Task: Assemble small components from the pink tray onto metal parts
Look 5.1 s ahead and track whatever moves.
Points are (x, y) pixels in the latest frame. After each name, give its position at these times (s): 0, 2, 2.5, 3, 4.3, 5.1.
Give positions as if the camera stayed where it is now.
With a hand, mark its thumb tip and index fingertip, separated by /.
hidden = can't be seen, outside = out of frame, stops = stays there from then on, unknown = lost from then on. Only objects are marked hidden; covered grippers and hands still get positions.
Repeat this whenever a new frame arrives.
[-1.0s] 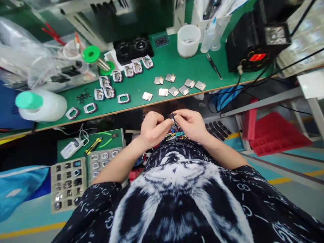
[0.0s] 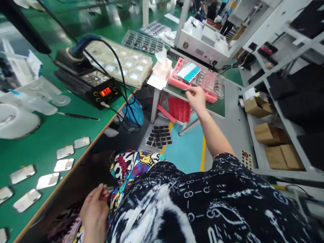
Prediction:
small square watch screen with metal back: (82, 142) (82, 142) (82, 142) (82, 142) (75, 198) (135, 169)

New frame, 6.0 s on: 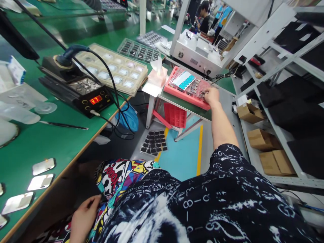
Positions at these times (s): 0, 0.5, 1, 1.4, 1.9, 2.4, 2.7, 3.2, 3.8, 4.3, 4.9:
small square watch screen with metal back: (44, 166) (44, 166) (39, 164) (67, 152) (65, 199) (41, 235) outside outside outside outside (45, 241)
left hand: (102, 196)/(103, 198) (107, 190)/(104, 199) (95, 192)/(95, 203) (101, 189)/(98, 201) (64, 223)/(65, 222) outside outside outside outside outside outside
right hand: (207, 94)/(205, 91) (172, 99)/(167, 96) (54, 166)/(30, 169) (67, 154)/(61, 155) (60, 202)/(61, 196) (45, 240)/(34, 239) outside outside outside outside outside

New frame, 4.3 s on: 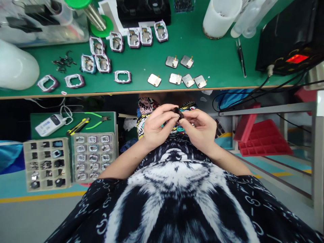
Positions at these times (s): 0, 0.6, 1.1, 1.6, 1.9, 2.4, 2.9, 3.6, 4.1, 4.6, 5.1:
small square watch screen with metal back: (178, 113) (180, 115) (176, 113) (176, 115) (175, 114) (174, 118) (174, 119) (174, 118) (174, 120) (172, 120) (179, 119)
left hand: (177, 119)/(180, 118) (179, 120)/(181, 119) (176, 117)/(179, 119) (177, 118)/(178, 118) (176, 117)/(179, 118) (175, 119)/(177, 122) (174, 121)/(177, 123) (175, 122)/(176, 122) (174, 124)/(177, 123) (168, 123)/(168, 124) (51, 90)/(60, 101)

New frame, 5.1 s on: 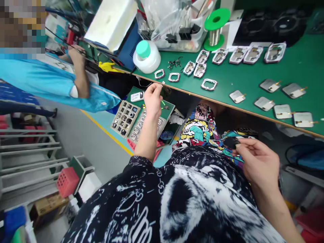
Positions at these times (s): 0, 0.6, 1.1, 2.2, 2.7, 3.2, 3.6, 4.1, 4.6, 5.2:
small square watch screen with metal back: (230, 142) (231, 142) (255, 147) hidden hidden hidden hidden hidden hidden hidden
small square watch screen with metal back: (303, 119) (303, 119) (303, 119) (303, 119) (303, 119) (303, 119) (300, 121) (308, 147) (251, 148) hidden
left hand: (163, 81)/(161, 88) (163, 80)/(156, 82) (215, 130)/(206, 132) (221, 140)/(217, 138) (221, 140)/(216, 137) (224, 137)/(222, 136) (226, 134)/(219, 135) (239, 138)/(236, 136) (244, 149)/(241, 149) (223, 134)/(218, 131)
right hand: (235, 143)/(238, 140) (235, 144)/(238, 140) (259, 150)/(262, 148) unknown

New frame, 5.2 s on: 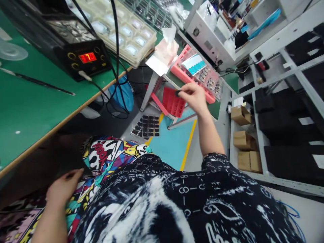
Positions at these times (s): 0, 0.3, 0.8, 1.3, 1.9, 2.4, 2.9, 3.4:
small square watch screen with metal back: (179, 93) (219, 72) (214, 77) hidden hidden hidden hidden hidden
small square watch screen with metal back: outside outside outside outside outside outside (16, 220) (83, 180)
left hand: (84, 169)/(81, 172) (91, 167)/(87, 171) (97, 163)/(93, 168) (96, 161)/(93, 168) (81, 168)/(80, 175) (57, 176)/(72, 180) (2, 240)/(12, 231) (79, 188)/(87, 185)
right hand: (181, 93)/(181, 92) (222, 75)/(221, 73) (218, 77)/(217, 75) (216, 64)/(212, 61) outside outside outside/(20, 216) (85, 182)/(81, 185)

